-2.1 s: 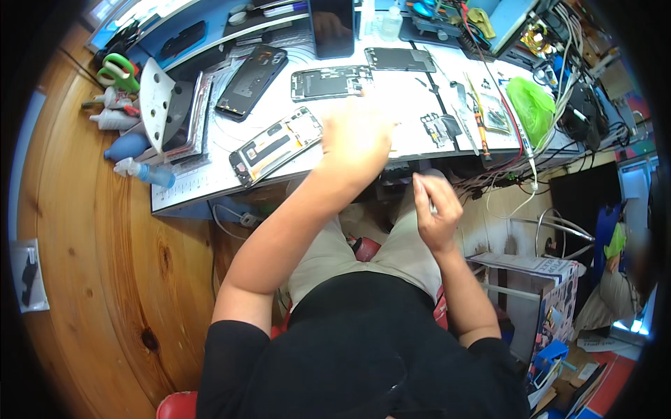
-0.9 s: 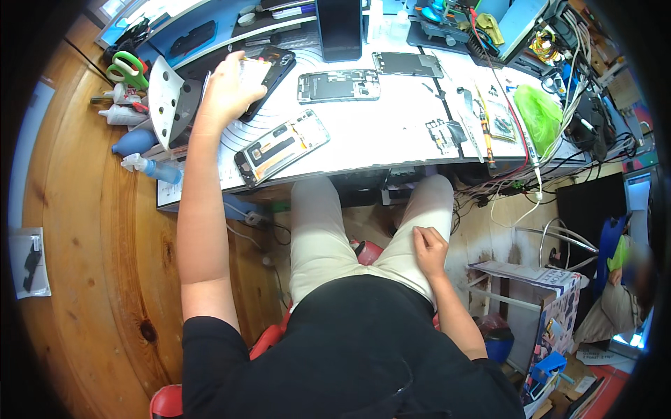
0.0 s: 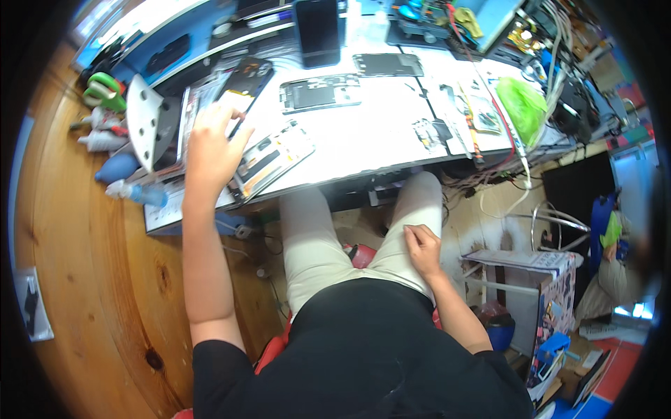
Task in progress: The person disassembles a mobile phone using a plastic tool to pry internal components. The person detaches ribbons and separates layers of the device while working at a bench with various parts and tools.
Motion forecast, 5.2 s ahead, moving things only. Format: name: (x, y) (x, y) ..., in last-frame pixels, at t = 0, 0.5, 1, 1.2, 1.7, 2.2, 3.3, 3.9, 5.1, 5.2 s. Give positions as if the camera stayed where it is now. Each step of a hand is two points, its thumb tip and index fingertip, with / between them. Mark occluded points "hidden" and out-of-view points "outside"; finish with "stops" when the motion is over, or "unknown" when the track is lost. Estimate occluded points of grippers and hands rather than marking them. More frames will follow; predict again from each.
open phone frame with orange ribbon cables: (272, 160) (272, 160) (273, 159) (273, 162) (279, 168) (324, 180) (260, 145) (260, 144) (264, 143) (266, 142)
clear plastic parts packet: (481, 107) (481, 107) (481, 107) (481, 107) (481, 107) (481, 107) (481, 107) (481, 107) (473, 89) (476, 88)
left hand: (249, 131)/(237, 118) (248, 145)/(243, 145) (263, 156)/(247, 140) (267, 160)/(249, 144) (275, 167)/(264, 158) (310, 181)/(352, 164) (246, 147)/(263, 113) (245, 147)/(265, 113) stops
right hand: (408, 229)/(406, 228) (345, 224)/(341, 217) (283, 213)/(278, 218) (264, 201)/(260, 214) (258, 208)/(261, 222) (348, 219)/(349, 231) (484, 127)/(483, 118) (506, 98)/(524, 85) (466, 108)/(483, 105) (475, 94)/(475, 100)

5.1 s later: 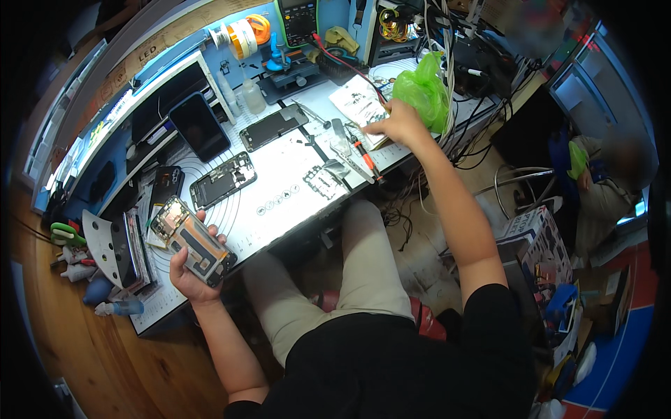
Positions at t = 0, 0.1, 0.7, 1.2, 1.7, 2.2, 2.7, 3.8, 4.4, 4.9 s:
open phone frame with orange ribbon cables: (194, 241) (195, 240) (189, 247) (188, 240) (192, 241) (202, 239) (202, 238) (229, 226) (231, 222) (233, 221)
clear plastic parts packet: (362, 108) (363, 107) (467, 130) (545, 243) (547, 244) hidden hidden hidden hidden hidden
thin white pry tool: hidden hidden hidden (356, 99) (349, 111) (339, 128) (323, 156) (266, 231) (253, 214) (259, 216)
left hand: (181, 252)/(185, 212) (182, 250)/(185, 210) (175, 253)/(188, 213) (177, 245)/(192, 210) (181, 249)/(197, 212) (183, 246)/(205, 208) (193, 245)/(206, 201) (235, 224)/(240, 205) (237, 222)/(239, 207) (239, 220)/(240, 207)
right hand: (365, 128)/(385, 115) (367, 111)/(374, 115) (477, 144)/(466, 143) (537, 250)/(535, 248) (539, 241)/(544, 244) (370, 105)/(372, 107) (313, 164)/(306, 159) (248, 218)/(248, 216) (242, 210)/(242, 208) (244, 218)/(244, 213)

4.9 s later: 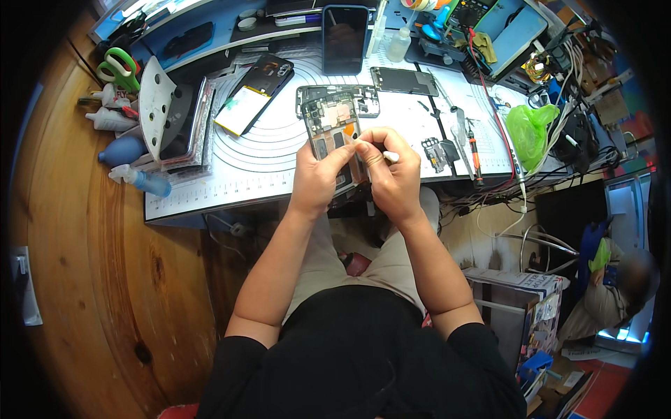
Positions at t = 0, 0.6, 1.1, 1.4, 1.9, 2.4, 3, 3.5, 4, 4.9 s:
open phone frame with orange ribbon cables: (337, 144) (332, 141) (335, 142) (332, 147) (328, 144) (324, 150) stops
thin white pry tool: (384, 153) (379, 169) (399, 149) (395, 156) (371, 170) (372, 193) (354, 178) (428, 190) (363, 169) (385, 197)
left hand: (346, 146)/(352, 134) (341, 150)/(353, 128) (343, 151)/(354, 127) (346, 147)/(349, 123) (334, 134)/(346, 117) (309, 127)/(340, 110) (313, 123)/(336, 109) (307, 124)/(334, 110) (305, 125)/(333, 110) (314, 126)/(331, 107)
right hand: (358, 146)/(361, 142) (358, 155)/(362, 153) (360, 150)/(363, 152) (363, 148)/(372, 139) (357, 152)/(364, 148) (375, 177)/(361, 158) (360, 176)/(347, 144) (398, 178)/(392, 164) (349, 161)/(351, 145) (375, 186)/(372, 177)

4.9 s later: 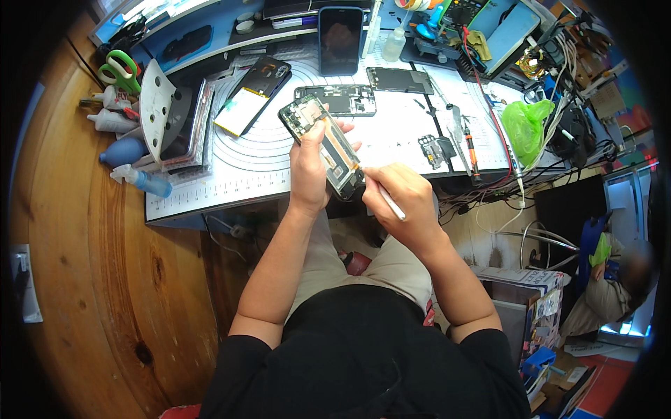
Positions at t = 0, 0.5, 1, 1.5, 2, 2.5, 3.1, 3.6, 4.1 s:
open phone frame with orange ribbon cables: (323, 148) (320, 146) (338, 155) stops
thin white pry tool: (383, 193) (374, 175) (391, 178) (406, 180) (433, 178) (372, 174) (371, 172) (383, 181) (362, 149)
left hand: (312, 125)/(328, 107) (325, 134)/(325, 107) (345, 163)/(355, 131) (342, 152)/(352, 128) (313, 130)/(347, 127) (309, 128)/(345, 123) (310, 128)/(344, 121) (313, 130)/(349, 126) (312, 130)/(350, 126)
right hand: (372, 182)/(369, 174) (359, 159)/(365, 151) (392, 161)/(394, 171) (410, 167)/(409, 166) (419, 163)/(407, 156) (361, 165)/(354, 148) (361, 162)/(353, 144) (372, 172)/(367, 160) (353, 138)/(354, 129)

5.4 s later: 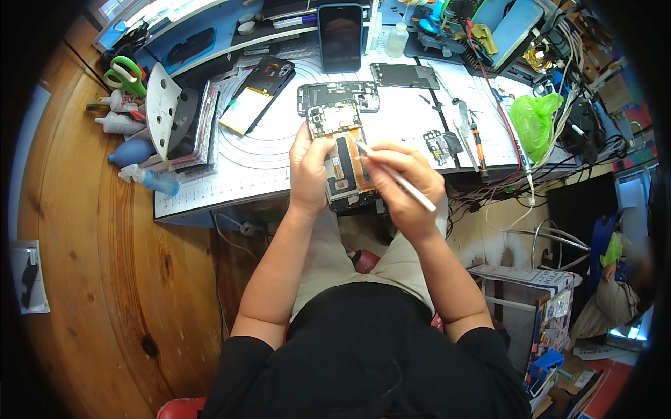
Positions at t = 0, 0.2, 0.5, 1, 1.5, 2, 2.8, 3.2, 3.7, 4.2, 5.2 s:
thin white pry tool: (397, 177) (378, 178) (373, 184) (369, 186) (375, 197) (383, 217) (383, 231) (397, 206) (364, 183) (365, 180) (372, 197)
right hand: (370, 168)/(374, 152) (355, 164)/(357, 149) (355, 169)/(349, 152) (354, 170)/(344, 154) (359, 186)/(352, 169) (365, 203)/(360, 190) (370, 217)/(364, 205) (370, 189)/(364, 175) (348, 166)/(342, 153) (348, 165)/(339, 150) (356, 182)/(348, 168)

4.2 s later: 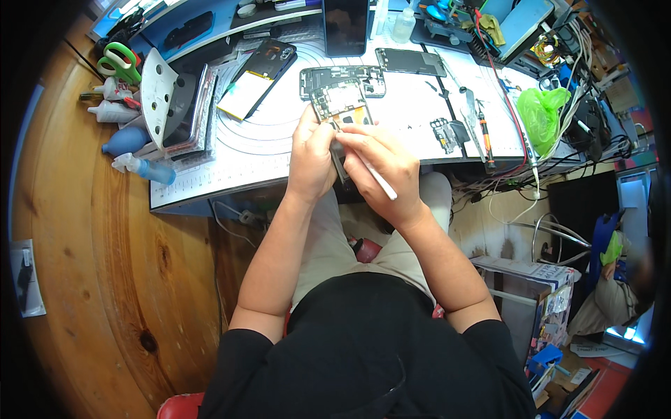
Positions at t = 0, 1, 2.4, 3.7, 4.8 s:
thin white pry tool: (370, 168) (377, 186) (401, 188) (382, 210) (423, 178)
right hand: (353, 152)/(344, 135) (361, 170)/(353, 155) (377, 174)/(374, 159) (365, 193)/(359, 179) (396, 167)/(394, 151)

